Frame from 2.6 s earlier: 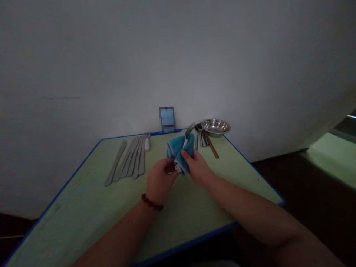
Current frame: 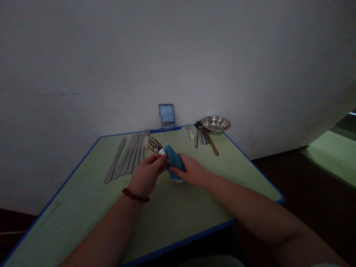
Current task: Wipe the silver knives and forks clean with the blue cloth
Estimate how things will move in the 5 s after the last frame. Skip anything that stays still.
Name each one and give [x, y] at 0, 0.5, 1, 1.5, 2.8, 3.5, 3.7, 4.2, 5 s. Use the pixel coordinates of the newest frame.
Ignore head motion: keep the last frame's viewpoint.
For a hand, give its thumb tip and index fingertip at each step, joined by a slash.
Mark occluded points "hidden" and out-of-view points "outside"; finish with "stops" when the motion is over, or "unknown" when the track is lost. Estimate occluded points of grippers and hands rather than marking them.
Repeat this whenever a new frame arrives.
white-handled fork: [162, 151] [163, 156] [166, 154] [162, 152] [155, 151] [154, 148] [154, 148] [156, 146] [151, 145]
left hand: [169, 156]/[166, 160] [172, 158]/[172, 160] [171, 158]/[170, 162] [169, 158]/[167, 161] [158, 151]/[159, 155] [168, 155]/[169, 158] [169, 155]/[169, 156] [170, 156]/[170, 153] [166, 153]/[164, 153]
right hand: [171, 169]/[171, 161] [173, 167]/[172, 157] [171, 169]/[173, 163] [171, 167]/[169, 164] [172, 167]/[174, 155] [172, 165]/[174, 154] [171, 166]/[173, 156] [173, 162]/[172, 164] [174, 160]/[174, 162]

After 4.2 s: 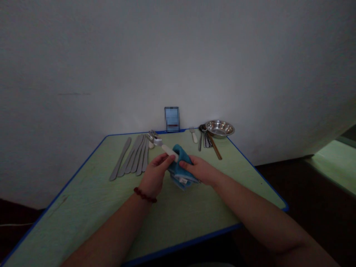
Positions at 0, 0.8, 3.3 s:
blue cloth: [182, 167] [180, 167] [196, 151]
white-handled fork: [163, 146] [150, 147] hidden
right hand: [178, 163]/[177, 165] [179, 161]/[179, 164] [200, 149]/[195, 149]

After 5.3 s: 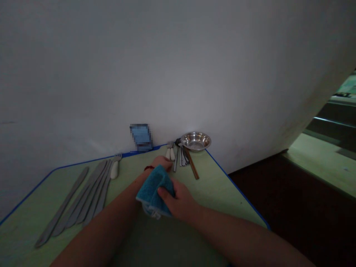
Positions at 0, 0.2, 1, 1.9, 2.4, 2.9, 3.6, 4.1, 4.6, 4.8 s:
white-handled fork: [115, 167] [115, 167] [115, 167] [115, 167] [115, 167] [112, 168] [107, 169] [111, 172] [108, 173] [106, 174]
right hand: [159, 190]/[157, 189] [159, 190]/[157, 187] [160, 189]/[158, 186] [161, 189]/[158, 187] [161, 189]/[158, 187] [160, 191]/[158, 187] [162, 189]/[161, 184] [162, 190]/[160, 185] [162, 188]/[160, 183] [163, 187]/[162, 182]

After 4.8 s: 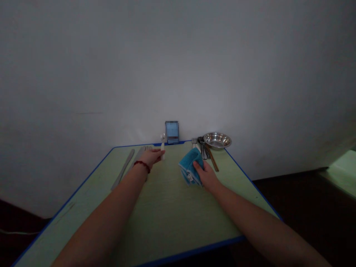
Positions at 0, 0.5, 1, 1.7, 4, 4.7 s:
blue cloth: [191, 165] [191, 166] [190, 165] [181, 160] [172, 153] [173, 151]
white-handled fork: [163, 145] [158, 151] [159, 157] [148, 160] [157, 160] [159, 158]
left hand: [165, 151]/[164, 152] [165, 158]/[163, 157] [170, 169]/[169, 166] [168, 172]/[169, 169] [173, 172]/[172, 168] [173, 172]/[172, 169]
right hand: [194, 162]/[192, 161] [194, 162]/[193, 160] [194, 160]/[191, 160] [184, 155]/[182, 156] [172, 151]/[173, 151] [173, 150]/[174, 151]

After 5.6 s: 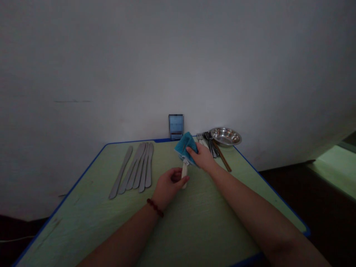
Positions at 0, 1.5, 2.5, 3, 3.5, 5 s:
blue cloth: [186, 147] [191, 145] [182, 156] [185, 151] [188, 148] [191, 147]
right hand: [187, 148]/[187, 149] [194, 141]/[191, 142] [183, 153]/[182, 153] [185, 150]/[185, 150] [187, 148]/[188, 148] [192, 143]/[191, 144]

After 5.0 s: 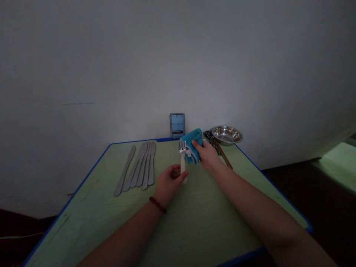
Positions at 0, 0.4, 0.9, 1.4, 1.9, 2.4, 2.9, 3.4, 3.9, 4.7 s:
blue cloth: [192, 145] [185, 154] [183, 155] [182, 155] [182, 155] [183, 155] [183, 153] [185, 153] [187, 152] [189, 148]
left hand: [187, 172]/[184, 168] [187, 170]/[184, 166] [187, 170]/[186, 166] [186, 170]/[188, 166] [183, 169]/[187, 165] [183, 167]/[188, 169] [184, 167]/[187, 175] [186, 168]/[188, 178] [186, 169]/[189, 176] [186, 170]/[188, 175]
right hand: [192, 141]/[191, 142] [184, 148]/[184, 149] [183, 150]/[183, 151] [182, 151]/[183, 153] [182, 150]/[183, 153] [183, 152]/[182, 152] [184, 150]/[184, 148] [184, 150]/[184, 148] [186, 147]/[186, 146] [189, 143]/[189, 143]

